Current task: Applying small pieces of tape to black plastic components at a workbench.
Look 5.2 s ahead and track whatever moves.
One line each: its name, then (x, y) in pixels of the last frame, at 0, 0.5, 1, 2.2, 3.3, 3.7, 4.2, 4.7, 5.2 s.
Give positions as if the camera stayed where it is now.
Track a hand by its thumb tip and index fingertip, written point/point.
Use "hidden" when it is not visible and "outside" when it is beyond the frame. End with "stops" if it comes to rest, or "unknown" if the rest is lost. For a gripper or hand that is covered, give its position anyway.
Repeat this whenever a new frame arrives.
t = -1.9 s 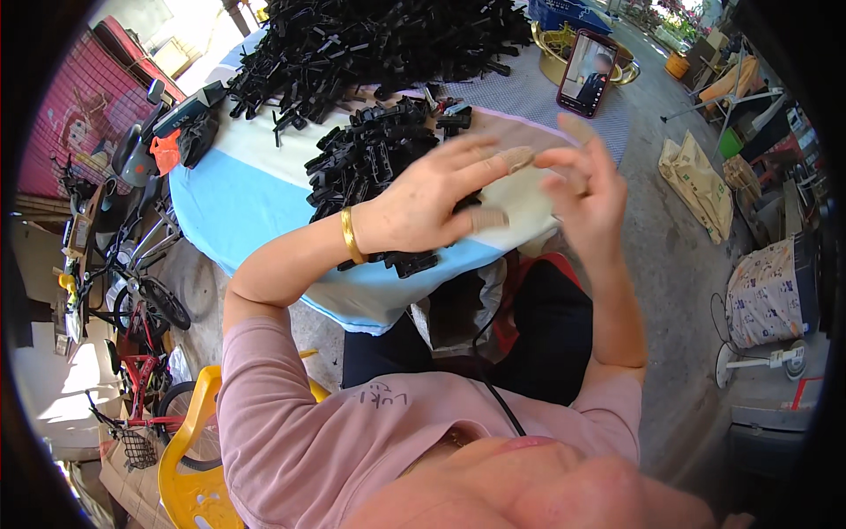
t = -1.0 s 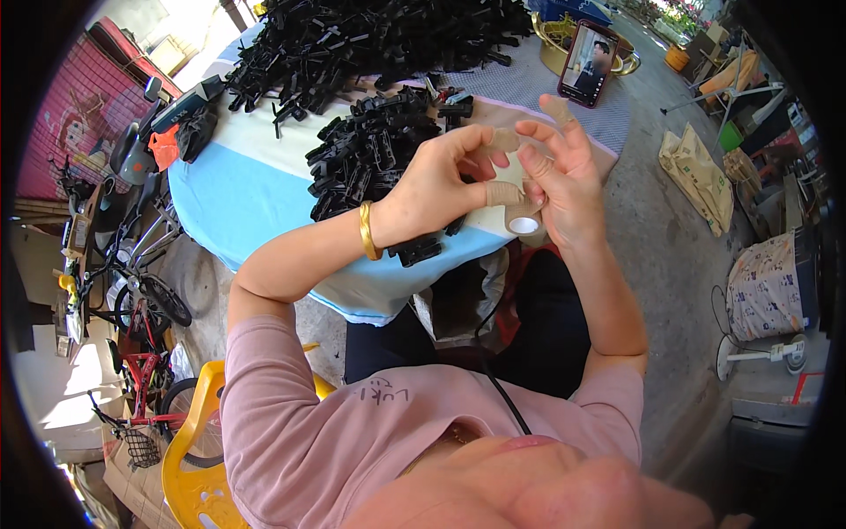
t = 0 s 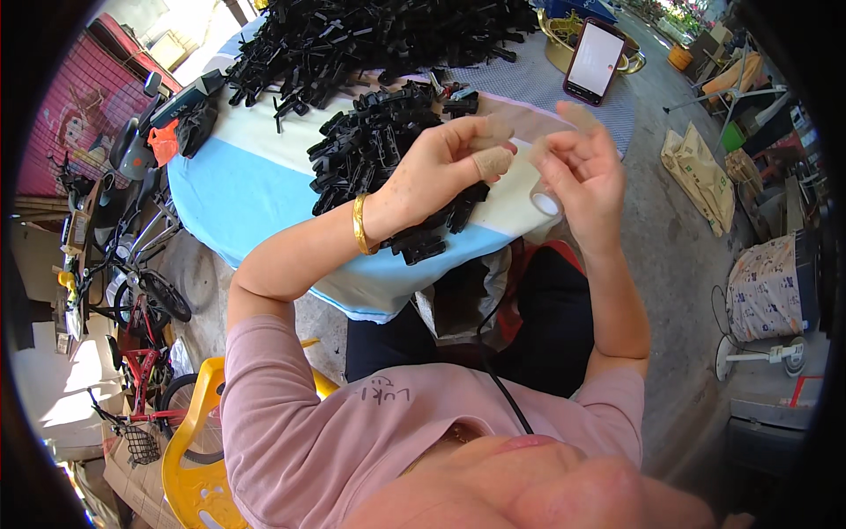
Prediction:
beige tape roll: (546, 198) (531, 197) hidden (460, 179) (560, 138) (574, 147) (540, 188) (523, 190) (507, 195)
left hand: (504, 157)/(506, 140) (515, 225)/(507, 175) (508, 239)/(500, 208) (474, 120)/(510, 144) (496, 159)/(516, 180) (504, 188)/(510, 119) (512, 193)/(518, 121) (503, 154)/(524, 134) (495, 153)/(511, 127)
right hand: (539, 159)/(553, 108) (519, 191)/(513, 127) (508, 207)/(489, 144) (532, 186)/(545, 107) (540, 149)/(540, 118) (563, 155)/(570, 145) (536, 163)/(522, 154) (527, 155)/(519, 122) (498, 168)/(505, 127)

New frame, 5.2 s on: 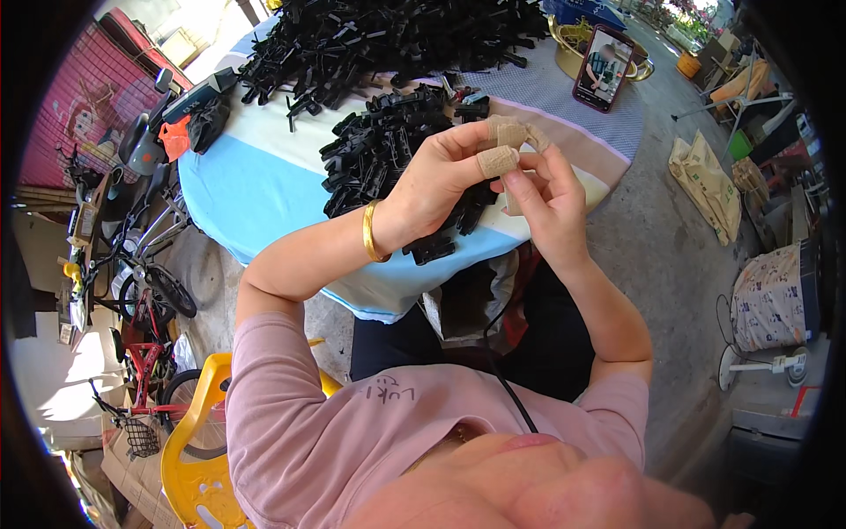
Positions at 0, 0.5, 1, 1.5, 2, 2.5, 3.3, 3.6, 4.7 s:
beige tape roll: (517, 198) (524, 187) (526, 193) (551, 158) (544, 214) (536, 180) (574, 170) (539, 236) (534, 187)
left hand: (506, 156)/(523, 132) (495, 140)/(520, 137) (494, 143)/(522, 156) (509, 211)/(511, 216) (515, 184)/(528, 189) (517, 187)/(537, 185) (501, 202)/(513, 197) (492, 161)/(497, 152) (535, 128)/(548, 123)
right hand: (509, 172)/(517, 131) (502, 177)/(520, 141) (505, 213)/(507, 173) (562, 180)/(556, 152) (531, 197)/(546, 151) (529, 176)/(543, 122) (561, 159)/(556, 132) (530, 214)/(541, 181) (530, 149)/(511, 144)

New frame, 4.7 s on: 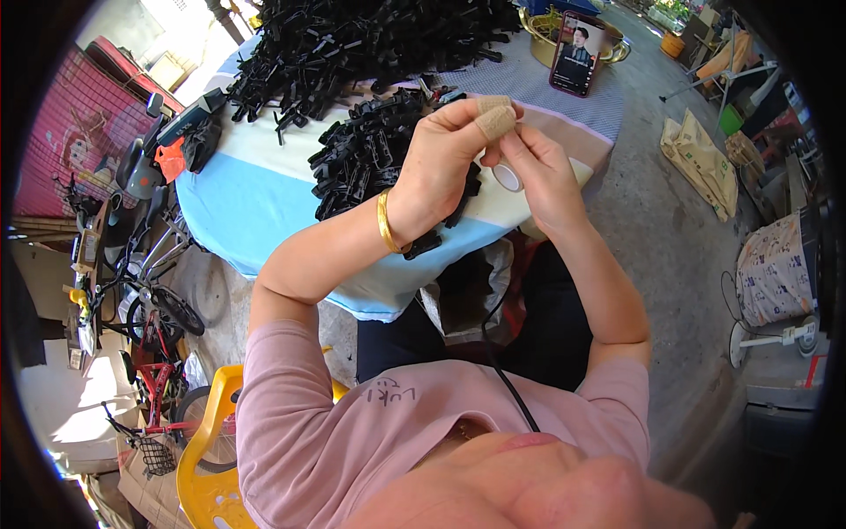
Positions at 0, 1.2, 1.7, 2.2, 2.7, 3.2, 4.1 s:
beige tape roll: (509, 173) (535, 112) (555, 113) (479, 87) (380, 63) (363, 104) (199, 185)
left hand: (501, 116)/(514, 110) (492, 96)/(510, 56) (426, 55)/(531, 102) (380, 63)/(432, 55) (368, 62)/(372, 45) (356, 106)/(329, 53) (192, 163)/(196, 140)
right hand: (501, 137)/(482, 135) (520, 58)/(512, 45) (512, 105)/(512, 83) (519, 28)/(456, 26) (393, 41)/(387, 7) (356, 106)/(350, 48) (535, 135)/(523, 125)

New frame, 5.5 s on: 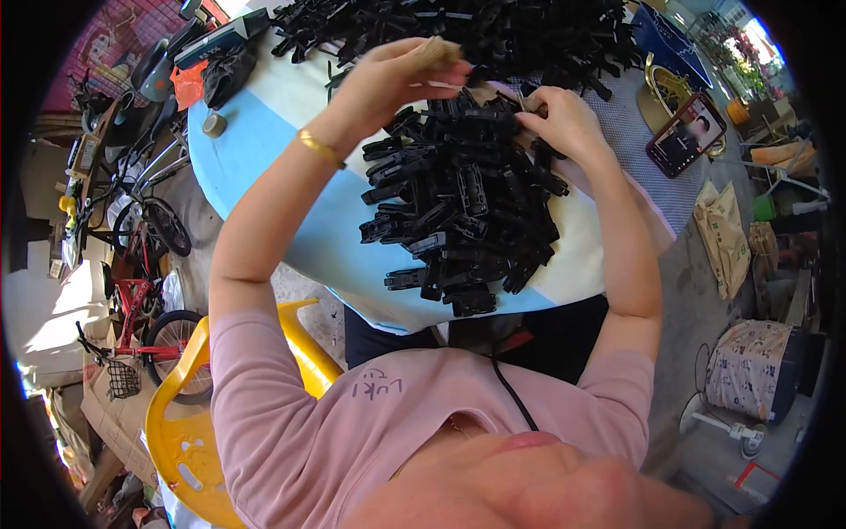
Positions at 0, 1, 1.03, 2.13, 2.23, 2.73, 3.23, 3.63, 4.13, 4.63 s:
small blue-handled knife: (516, 102) (517, 101) (519, 97) (569, 138) (565, 139) (559, 151) (562, 157) (561, 161) (595, 136) (570, 151)
black plastic component: hidden hidden hidden (529, 70) (528, 74) (532, 86) (528, 92) (527, 94) (563, 87) (549, 117)
left hand: (430, 40)/(455, 51) (493, 76)/(492, 67) (499, 71)/(497, 61) (540, 97)/(553, 48) (537, 100)/(548, 53) (540, 116)/(548, 71) (537, 121)/(542, 88) (543, 124)/(547, 90) (539, 113)/(563, 27) (540, 129)/(541, 117)
right hand: (523, 116)/(532, 110) (528, 100)/(538, 84) (520, 107)/(531, 89) (582, 90)/(556, 82) (567, 94)/(547, 88) (553, 107)/(539, 97) (550, 116)/(536, 106) (548, 110)/(532, 112) (574, 90)/(581, 70) (552, 124)/(544, 103)

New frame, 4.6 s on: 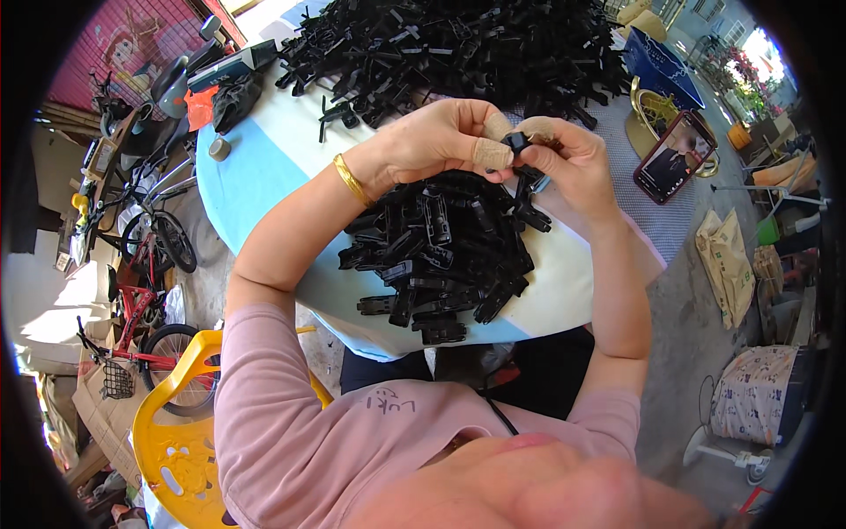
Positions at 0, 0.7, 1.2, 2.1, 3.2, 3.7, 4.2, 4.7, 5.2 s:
small blue-handled knife: (541, 177) (538, 184) (559, 180) (559, 117) (534, 182) (529, 157) (559, 137) (547, 174) (541, 186)
black plastic component: (517, 144) (504, 119) (500, 120) hidden hidden hidden hidden hidden hidden
left hand: (504, 156)/(509, 144) (507, 144)/(512, 107) (512, 143)/(515, 111) (494, 94)/(517, 87) (507, 116)/(516, 98) (477, 83)/(504, 86) (497, 112)/(498, 75) (506, 113)/(505, 59) (507, 137)/(509, 105)
right hand: (521, 151)/(514, 131) (525, 138)/(516, 136) (536, 133)/(527, 132) (552, 120)/(556, 108) (521, 121)/(519, 124) (519, 176)/(516, 156) (533, 130)/(541, 95) (545, 124)/(546, 112) (526, 135)/(513, 132)

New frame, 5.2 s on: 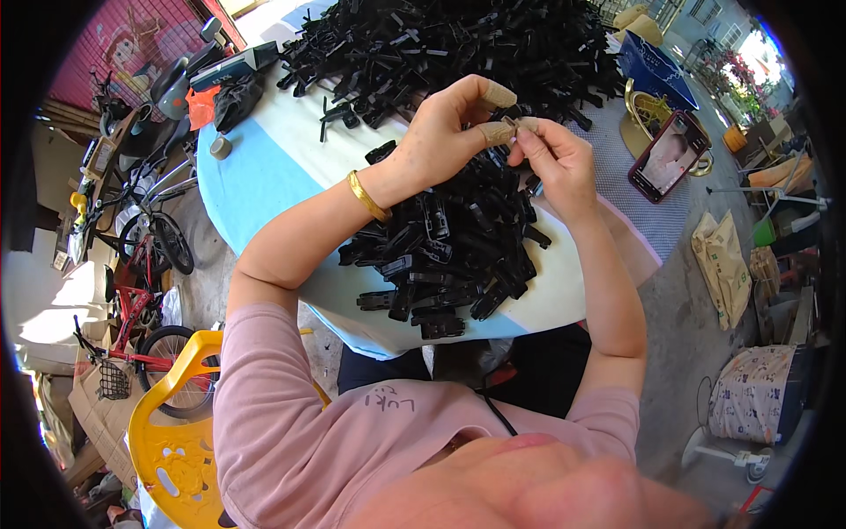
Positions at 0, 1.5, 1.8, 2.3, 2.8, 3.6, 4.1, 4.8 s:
small blue-handled knife: (537, 183) (536, 191) (538, 186) (546, 187) (513, 128) (535, 177) (536, 182) (533, 196)
left hand: (503, 135)/(505, 105) (513, 148)/(520, 109) (506, 142)/(506, 111) (506, 141)/(519, 110) (489, 185)/(526, 175) (503, 123)/(508, 83) (504, 135)/(513, 96) (509, 135)/(514, 107)
right hand: (521, 133)/(509, 131) (519, 132)/(517, 132) (518, 135)/(503, 134) (523, 133)/(509, 127) (527, 129)/(519, 123) (539, 122)/(522, 109) (521, 129)/(509, 122) (520, 128)/(507, 127)

